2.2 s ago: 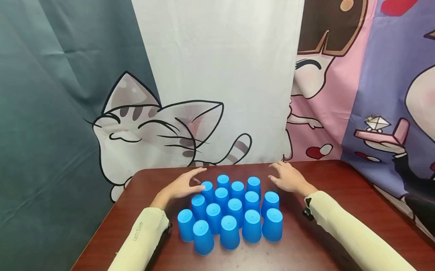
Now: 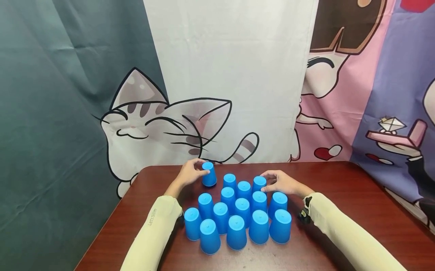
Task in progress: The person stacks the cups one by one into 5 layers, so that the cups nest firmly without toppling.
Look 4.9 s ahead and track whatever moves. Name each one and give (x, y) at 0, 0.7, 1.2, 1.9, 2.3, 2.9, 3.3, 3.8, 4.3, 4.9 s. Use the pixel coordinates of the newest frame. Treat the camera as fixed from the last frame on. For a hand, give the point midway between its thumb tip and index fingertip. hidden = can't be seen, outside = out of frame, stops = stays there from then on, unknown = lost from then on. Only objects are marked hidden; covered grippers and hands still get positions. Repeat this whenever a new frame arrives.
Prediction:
blue plastic cup: (260, 185) (259, 185) (259, 185) (259, 185) (259, 185) (254, 176) (250, 168) (246, 165) (235, 164) (226, 166)
left hand: (207, 167) (206, 162) (206, 165) (202, 170) (201, 172) stops
right hand: (260, 185) (260, 187) (261, 187) (261, 188) (261, 186) (256, 173) (252, 166) (247, 161) (236, 162) (228, 165)

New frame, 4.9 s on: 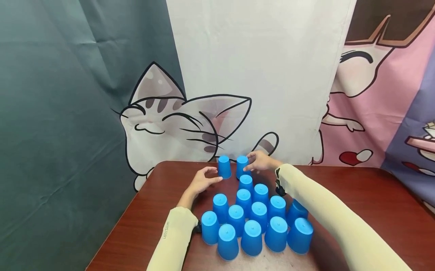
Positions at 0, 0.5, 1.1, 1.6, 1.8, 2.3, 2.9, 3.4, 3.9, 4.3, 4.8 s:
blue plastic cup: (246, 183) (246, 183) (246, 183) (246, 183) (246, 183) (246, 183) (245, 184) (246, 183) (249, 181) (254, 177) (258, 171)
blue plastic cup: (221, 205) (221, 205) (221, 205) (221, 205) (221, 205) (221, 205) (221, 206) (223, 203) (227, 192) (229, 190) (231, 188)
blue plastic cup: (296, 212) (296, 212) (296, 212) (305, 214) (310, 218) (313, 223) stops
left hand: (218, 174) (218, 174) (216, 173) (224, 173) (224, 172) (227, 190) (227, 202) (227, 198) (230, 185) (234, 184) (235, 183)
right hand: (244, 166) (243, 167) (248, 165) (252, 170) (253, 174) (250, 179) (246, 181) (246, 181) (249, 178) (254, 171) (258, 166)

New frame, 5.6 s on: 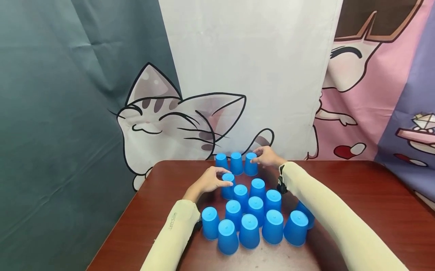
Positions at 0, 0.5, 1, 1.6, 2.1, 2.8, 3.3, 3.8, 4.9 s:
blue plastic cup: (273, 201) (273, 201) (273, 201) (273, 201) (273, 201) (273, 200) (277, 187) (275, 170) (270, 162)
blue plastic cup: (307, 215) (307, 215) (311, 215) (321, 225) stops
right hand: (252, 158) (257, 157) (263, 164) (269, 173) (272, 193) (272, 198) (278, 181) (277, 162) (272, 155)

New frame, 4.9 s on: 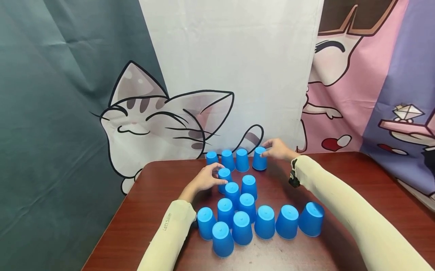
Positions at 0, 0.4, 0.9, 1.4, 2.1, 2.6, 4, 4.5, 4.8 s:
blue plastic cup: (311, 219) (311, 219) (311, 219) (311, 219) (311, 219) (311, 219) (310, 217) (305, 207) (300, 196)
left hand: (226, 175) (225, 175) (225, 175) (225, 176) (220, 172) (227, 176) (231, 189) stops
right hand: (262, 152) (259, 153) (258, 153) (263, 152) (277, 166) (292, 180) (311, 213) (305, 202) (301, 191)

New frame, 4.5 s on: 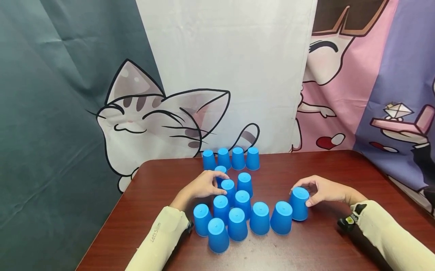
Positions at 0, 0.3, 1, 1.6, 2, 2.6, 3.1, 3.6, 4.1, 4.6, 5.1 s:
blue plastic cup: (299, 203) (294, 193) (285, 178) (275, 167) (270, 162) (269, 159) stops
right hand: (299, 198) (296, 188) (286, 172) (276, 162) (271, 157) (270, 154) (271, 157) (273, 161) (275, 165) (271, 170) (269, 175)

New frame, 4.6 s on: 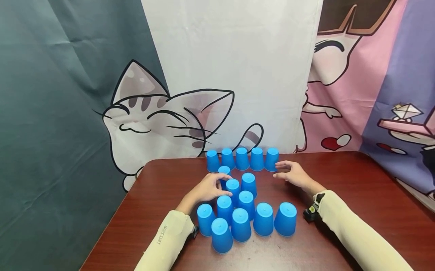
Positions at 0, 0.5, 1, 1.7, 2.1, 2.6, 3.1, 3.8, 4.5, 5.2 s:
blue plastic cup: (232, 190) (232, 185) (226, 171) (220, 154) (218, 148) (217, 145) stops
left hand: (232, 188) (230, 180) (223, 163) (216, 147) (214, 141) (214, 138) (216, 136) (215, 138) (214, 140) (213, 142)
right hand: (275, 170) (273, 176) (270, 177) (270, 179) stops

